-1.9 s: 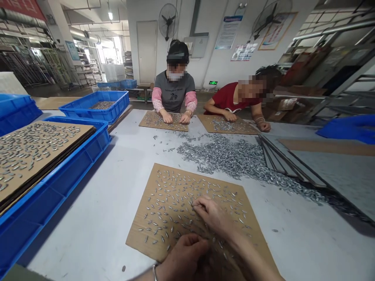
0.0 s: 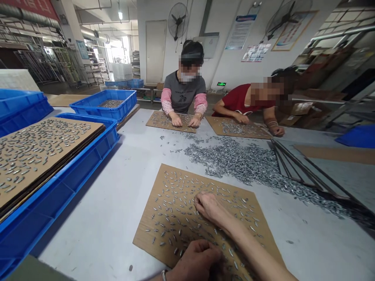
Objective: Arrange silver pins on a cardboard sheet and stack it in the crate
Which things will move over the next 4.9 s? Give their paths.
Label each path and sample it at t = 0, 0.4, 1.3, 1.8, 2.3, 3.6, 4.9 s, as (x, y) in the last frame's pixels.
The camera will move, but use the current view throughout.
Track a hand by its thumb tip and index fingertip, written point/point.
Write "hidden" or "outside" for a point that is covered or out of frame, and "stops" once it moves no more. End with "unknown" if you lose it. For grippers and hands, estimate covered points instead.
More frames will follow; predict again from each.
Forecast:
handful of silver pins: hidden hidden hidden hidden hidden (166, 249) (167, 259)
left hand: (227, 253)/(220, 260) (226, 249)/(219, 259) (214, 234)/(219, 249) (198, 224)/(219, 240) unknown
right hand: (198, 203)/(198, 208) (207, 202)/(209, 211) (204, 207)/(207, 215) (211, 252)/(201, 249) (203, 227)/(201, 233) (189, 242)/(186, 244) (173, 248)/(165, 252)

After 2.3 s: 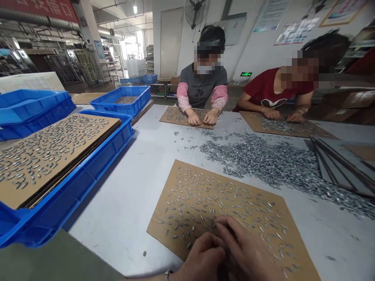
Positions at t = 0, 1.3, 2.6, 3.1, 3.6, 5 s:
handful of silver pins: hidden (179, 240) (180, 249) (180, 247) hidden hidden
right hand: (219, 225)/(216, 230) (203, 237)/(199, 238) (186, 241)/(178, 243) unknown

